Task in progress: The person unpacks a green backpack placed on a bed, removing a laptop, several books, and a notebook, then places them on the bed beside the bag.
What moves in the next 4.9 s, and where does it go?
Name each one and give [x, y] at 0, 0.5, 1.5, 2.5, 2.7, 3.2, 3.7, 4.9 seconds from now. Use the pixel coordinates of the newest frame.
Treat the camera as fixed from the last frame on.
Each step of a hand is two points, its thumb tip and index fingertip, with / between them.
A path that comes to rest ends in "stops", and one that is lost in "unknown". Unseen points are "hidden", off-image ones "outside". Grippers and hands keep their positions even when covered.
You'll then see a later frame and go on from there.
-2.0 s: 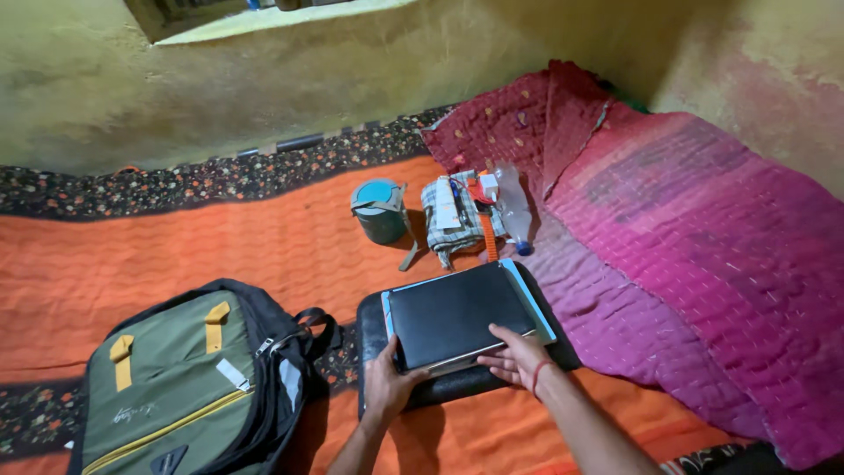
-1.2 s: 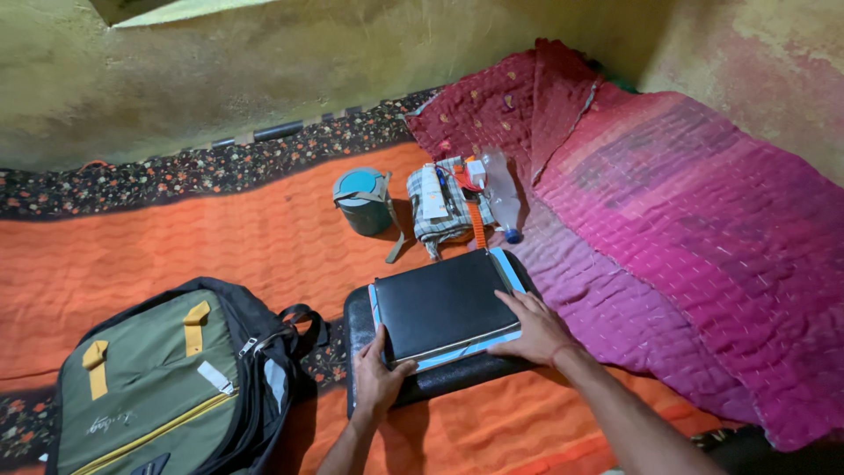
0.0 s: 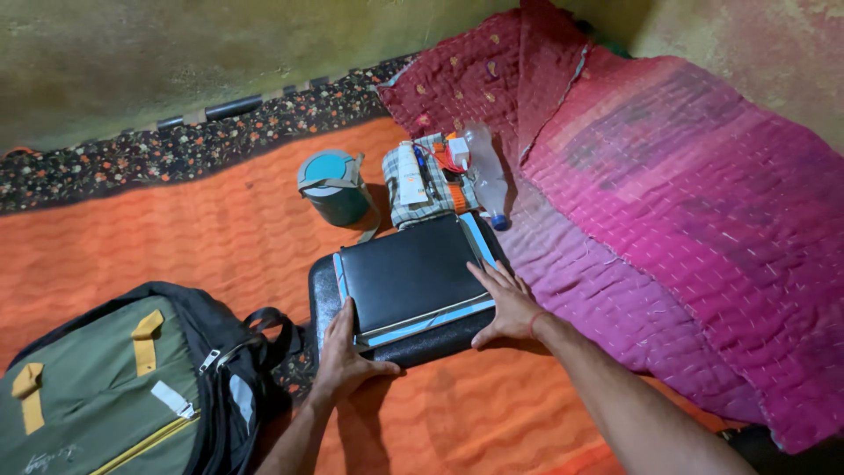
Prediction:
green backpack: [125, 389] [125, 389] [125, 389] [153, 442] [139, 438] [136, 443] [148, 434] [90, 468]
black laptop: [429, 344] [425, 340] [454, 327] stops
books with deity cover and maroon spine: hidden hidden hidden hidden [155, 440] hidden hidden outside
left hand: [398, 374]/[345, 297] [389, 377]/[335, 301] outside/[80, 446] outside/[77, 474] outside [131, 472]/outside outside outside
right hand: [477, 346]/[471, 263] [472, 348]/[479, 262] [228, 415]/[200, 361] [184, 413]/[193, 393] [187, 409]/[200, 390] [167, 415]/[170, 417] [190, 394]/[183, 398] [204, 442]/[209, 454]

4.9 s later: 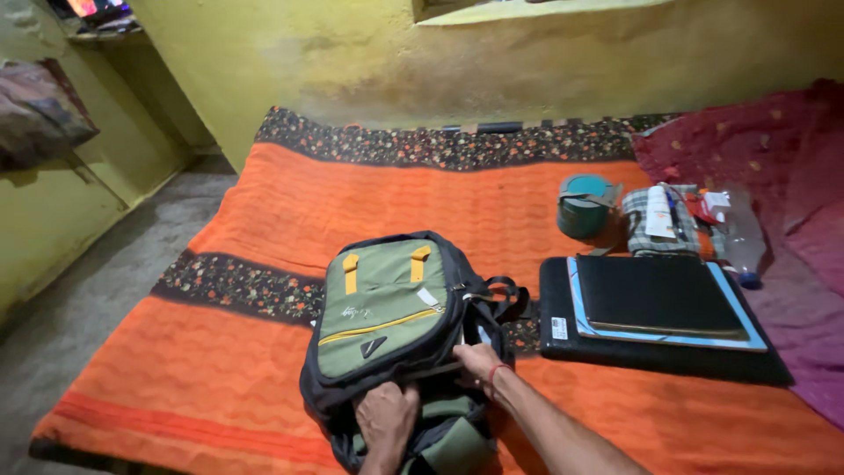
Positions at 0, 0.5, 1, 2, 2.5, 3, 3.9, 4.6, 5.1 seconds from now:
green backpack: [398, 330] [386, 323] [380, 315] stops
books with deity cover and maroon spine: [433, 372] [511, 359] [651, 370] [669, 389] [683, 414] [681, 398] [617, 335] [663, 379] [673, 375]
left hand: [406, 389]/[395, 401] [442, 345]/[429, 341] [561, 351]/[549, 328] [577, 327]/[578, 344] [665, 402]/[658, 375] [647, 400]/[644, 376] [587, 344]/[580, 327] [614, 438]/[572, 355] [619, 420]/[574, 349]
right hand: [452, 351]/[451, 363] [550, 323]/[554, 337] [699, 337]/[708, 336] [727, 404]/[724, 366] [672, 395]/[664, 352] [711, 402]/[710, 363] [689, 408]/[687, 391] [722, 419]/[726, 388] [724, 446]/[759, 369]

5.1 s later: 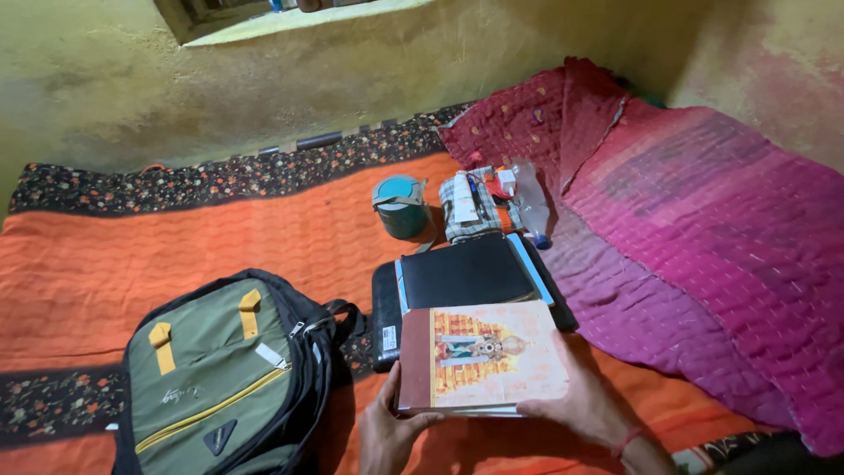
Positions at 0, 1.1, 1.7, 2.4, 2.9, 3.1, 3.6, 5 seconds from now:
green backpack: [222, 375] [222, 375] [222, 375] [222, 375] [222, 375] [222, 375] [238, 390] [250, 395]
books with deity cover and maroon spine: [480, 356] [463, 273] stops
left hand: [444, 415]/[401, 356] [444, 321]/[402, 288] [424, 324]/[400, 283] [434, 347]/[390, 289] [353, 353]/[322, 312] [312, 372]/[285, 327] [265, 438]/[241, 392] [221, 443]/[197, 389]
right hand: [521, 410]/[540, 329] [513, 306]/[509, 256] [515, 305]/[511, 263] [513, 320]/[538, 263] [514, 297]/[514, 263] [468, 297]/[462, 267] [334, 356]/[317, 325] [274, 396]/[296, 358]

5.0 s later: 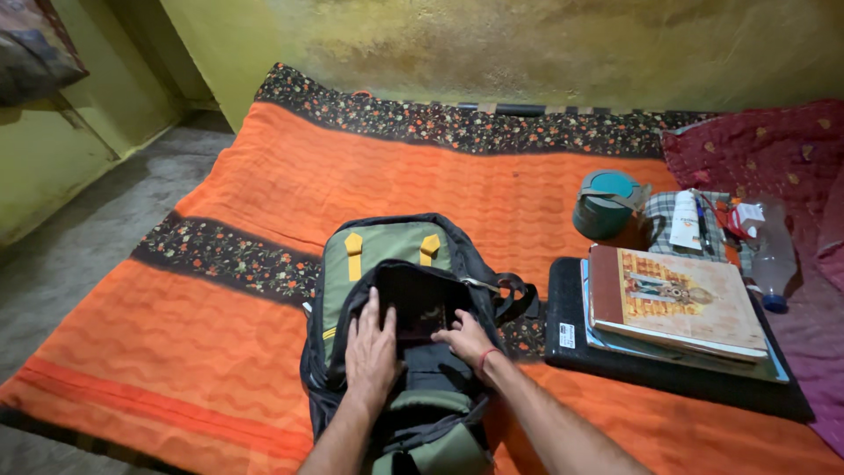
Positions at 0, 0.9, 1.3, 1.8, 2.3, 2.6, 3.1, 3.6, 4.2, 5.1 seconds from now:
green backpack: [398, 323] [399, 329] [395, 328] [400, 323] [396, 324] [401, 321] [386, 303] stops
blue and red patterned spiral notebook: [429, 323] [422, 338] [432, 340] [443, 339] [446, 329] [462, 341] [500, 385] [571, 396] [618, 384] [628, 343]
left hand: [396, 360]/[390, 304] [407, 374]/[372, 302] [404, 376]/[380, 307] [412, 389]/[401, 309] [388, 381]/[400, 299] [367, 367]/[388, 309] [410, 341]/[405, 358] [492, 364]/[489, 372] [537, 382]/[540, 349] [543, 372]/[537, 327]
right hand: [435, 336]/[456, 309] [432, 337]/[433, 345] [456, 339]/[454, 343] [473, 336]/[465, 333] [486, 315]/[478, 317] [516, 315]/[512, 322] [574, 329]/[570, 349] [654, 318]/[641, 329] [722, 368]/[712, 345] [702, 394]/[693, 384]

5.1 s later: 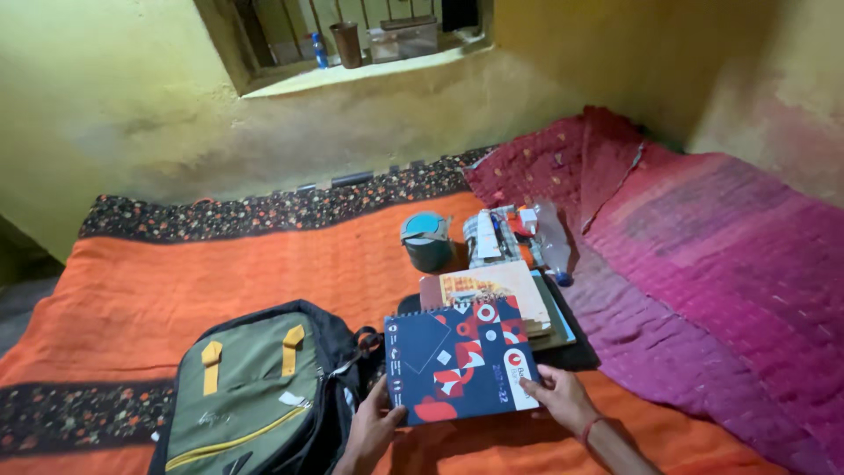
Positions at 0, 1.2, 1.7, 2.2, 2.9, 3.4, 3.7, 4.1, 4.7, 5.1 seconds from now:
green backpack: [257, 393] [257, 393] [257, 393] [257, 393] [257, 393] [257, 393] [292, 425] [300, 410] [338, 396] [333, 404]
blue and red patterned spiral notebook: [460, 360] [486, 310] [485, 304] [486, 304] [481, 305] [488, 309] stops
left hand: [403, 415]/[390, 375] [451, 361]/[430, 323] [452, 351]/[434, 323] [451, 349]/[436, 327] [435, 366]/[416, 337] [276, 421]/[261, 399] outside [245, 445]/[250, 442] outside/[247, 439] [218, 453]/[208, 434]
right hand: [521, 380]/[518, 374] [534, 318]/[551, 303] [525, 338]/[545, 290] [526, 338]/[545, 297] [502, 327]/[517, 284] [349, 411]/[350, 375] [269, 467]/[268, 426] [213, 462]/[226, 441] [231, 428]/[247, 409] [271, 399]/[270, 399]

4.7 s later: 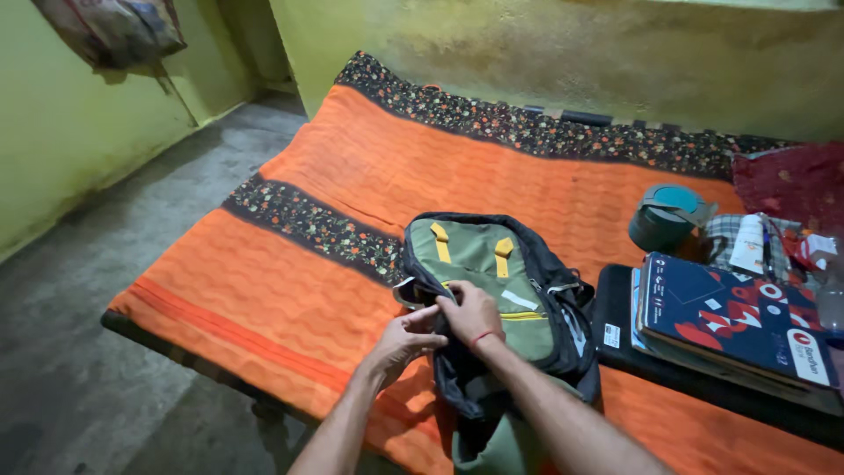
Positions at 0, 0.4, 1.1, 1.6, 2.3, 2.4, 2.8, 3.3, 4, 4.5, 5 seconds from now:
green backpack: [494, 317] [483, 320] [485, 325] [497, 328] [501, 327] [501, 327] [496, 325] [477, 320] stops
left hand: [438, 345]/[442, 313] [409, 309]/[404, 291] [416, 292]/[411, 284] [441, 287]/[427, 286] [436, 280]/[428, 289] [431, 276]/[426, 283] [420, 264]/[408, 282] [403, 264]/[403, 283] [470, 330]/[479, 320] [506, 339]/[492, 324] [518, 353]/[517, 342]
right hand: [439, 298]/[450, 289] [479, 292]/[474, 292] [457, 303]/[463, 306] [437, 277]/[436, 295] [444, 295]/[436, 316] [445, 296]/[440, 317] [458, 306]/[456, 326] [468, 333]/[474, 356] [497, 329]/[500, 352] [542, 330]/[542, 352] [533, 342]/[539, 366]

